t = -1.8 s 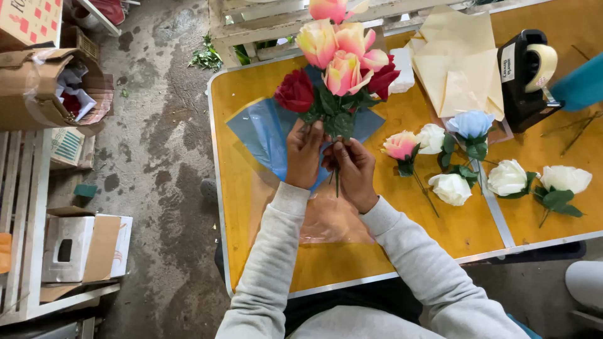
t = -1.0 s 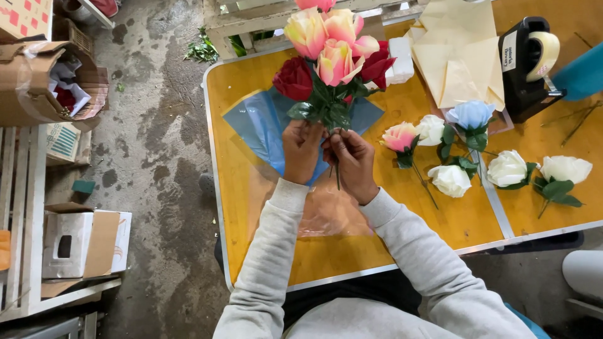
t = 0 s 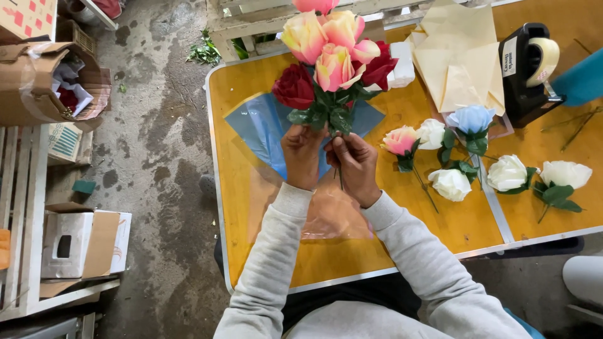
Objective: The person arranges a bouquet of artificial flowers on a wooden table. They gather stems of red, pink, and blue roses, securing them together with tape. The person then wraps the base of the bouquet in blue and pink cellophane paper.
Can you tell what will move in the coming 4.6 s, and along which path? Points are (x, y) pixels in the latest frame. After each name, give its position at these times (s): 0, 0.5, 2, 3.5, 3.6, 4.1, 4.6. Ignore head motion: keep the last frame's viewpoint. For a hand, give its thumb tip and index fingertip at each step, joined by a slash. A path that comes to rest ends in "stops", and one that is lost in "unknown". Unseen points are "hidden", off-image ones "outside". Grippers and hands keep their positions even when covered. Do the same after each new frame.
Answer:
bouquet of pink and red artificial roses: (333, 75) (331, 79) (311, 83) (308, 83) (307, 84) (308, 87) (314, 84)
left hand: (328, 124)/(325, 123) (316, 118)/(316, 119) (324, 137)/(333, 139) (317, 142)/(329, 139) (317, 142)/(328, 138) (317, 145)/(326, 136) (318, 143)/(325, 133)
right hand: (337, 138)/(334, 139) (335, 141)/(331, 142) (327, 145)/(329, 138) (320, 151)/(320, 150) (322, 151)/(321, 150) (321, 150)/(324, 144) (323, 149)/(323, 143)

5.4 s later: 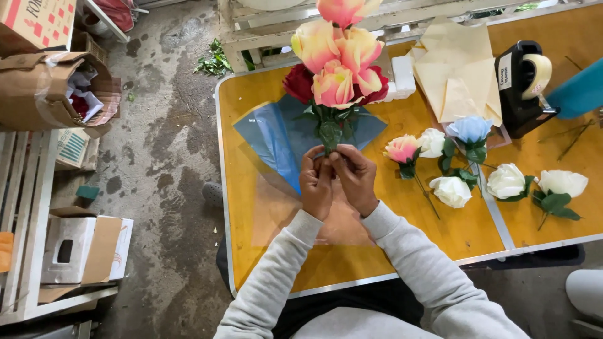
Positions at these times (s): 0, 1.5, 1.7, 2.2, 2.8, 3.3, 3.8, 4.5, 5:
bouquet of pink and red artificial roses: (334, 90) (341, 83) (342, 83) (345, 81) (387, 97) (401, 115) (397, 109) (389, 103) (384, 103)
strip of clear tape: hidden hidden hidden hidden hidden hidden hidden (565, 90) (563, 103)
left hand: (326, 159)/(326, 147) (331, 163)/(339, 166) (332, 163)/(342, 171) (336, 163)/(344, 171) (378, 182)/(385, 183) (392, 194)/(398, 193) (389, 192)/(394, 192) (384, 188)/(388, 187) (382, 187)/(388, 185)
right hand: (335, 155)/(335, 150) (336, 148)/(334, 146) (336, 149)/(334, 147) (339, 151)/(337, 147) (554, 101)/(549, 96) (546, 99)/(544, 105) (554, 89)/(558, 103) (568, 89)/(569, 99) (567, 100)/(567, 110)

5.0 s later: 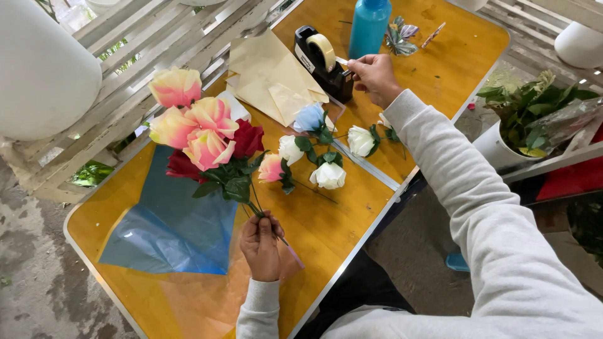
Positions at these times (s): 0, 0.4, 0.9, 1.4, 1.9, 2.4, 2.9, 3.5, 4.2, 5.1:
bouquet of pink and red artificial roses: (212, 153) (219, 151) (225, 149) (227, 148) (227, 148) (162, 140) (119, 156) (114, 164) (140, 155) (158, 152)
strip of clear tape: (344, 64) (345, 67) (346, 67) (343, 68) (348, 77) (286, 130) (178, 232) (172, 231) (178, 231) (184, 231)
left hand: (264, 219)/(269, 214) (267, 219)/(272, 214) (271, 217)/(275, 213) (272, 218)/(276, 213) (272, 219)/(276, 214) (229, 213)/(232, 204) (187, 230)/(177, 223) (185, 229)/(180, 227) (194, 229)/(189, 228) (189, 235)/(181, 231)
right hand: (345, 61)/(350, 68) (350, 67)/(352, 72) (350, 70)/(357, 75) (347, 73)/(358, 78) (348, 81)/(353, 82) (295, 125)/(291, 122) (186, 233)/(187, 233) (177, 230)/(182, 230) (183, 229)/(186, 232) (182, 226)/(189, 226)

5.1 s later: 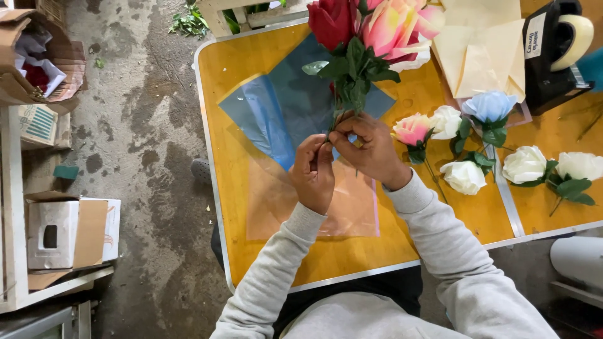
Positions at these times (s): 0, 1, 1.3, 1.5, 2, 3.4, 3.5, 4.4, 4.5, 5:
bouquet of pink and red artificial roses: (366, 45) (356, 45) (361, 44) (343, 40) (359, 47) (333, 40) (325, 40) (338, 40) (346, 41) (352, 44)
left hand: (325, 143)/(323, 135) (313, 140)/(312, 130) (317, 139)/(316, 130) (314, 139)/(312, 129) (313, 139)/(313, 129) (315, 137)/(313, 128) (317, 136)/(314, 125) (326, 140)/(325, 134) stops
right hand: (329, 132)/(335, 137) (331, 142)/(323, 133) (330, 138)/(325, 128) (328, 135)/(322, 126) (342, 127)/(327, 122) (329, 128)/(327, 128) stops

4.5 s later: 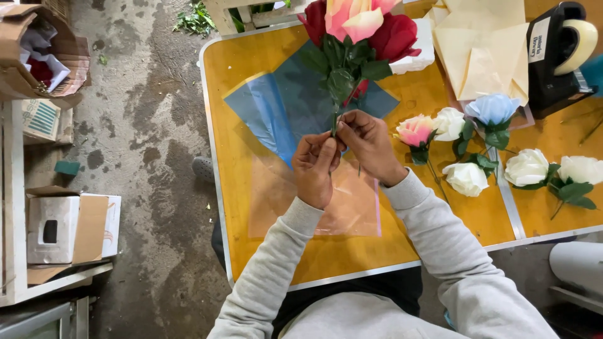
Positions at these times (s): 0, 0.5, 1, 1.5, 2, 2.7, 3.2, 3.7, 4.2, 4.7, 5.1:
bouquet of pink and red artificial roses: (352, 41) (358, 44) (369, 47) (389, 55) (370, 48) (327, 45) (336, 43) (329, 45) (343, 43) (361, 45) (363, 44)

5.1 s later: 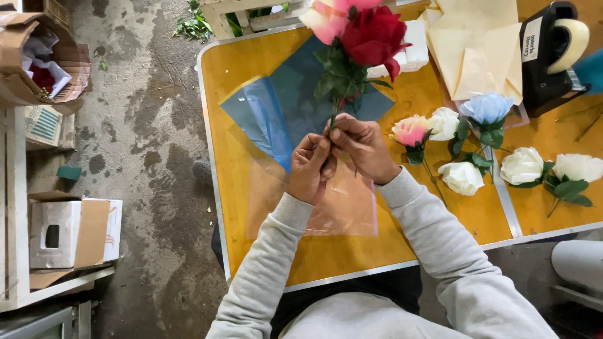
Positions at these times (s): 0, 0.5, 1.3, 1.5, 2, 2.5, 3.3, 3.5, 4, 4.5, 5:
bouquet of pink and red artificial roses: (356, 45) (343, 38) (348, 38) (355, 41) (359, 36) (327, 32) (309, 64) (292, 61) (306, 49) stops
left hand: (325, 139)/(326, 144) (326, 138)/(334, 137) (329, 139)/(331, 148) (329, 138)/(330, 148) (330, 141)/(340, 138) (331, 140)/(340, 148) (324, 130)/(322, 124) (312, 125)/(311, 121) (322, 131)/(321, 124) stops
right hand: (332, 131)/(329, 132) (346, 116)/(330, 117) (332, 130)/(323, 133) (338, 130)/(330, 134) (338, 119)/(333, 124) (331, 123)/(325, 132) (322, 155)/(320, 151) (314, 163)/(310, 152) (314, 161)/(313, 151) (319, 161)/(313, 157) (315, 162)/(312, 157)

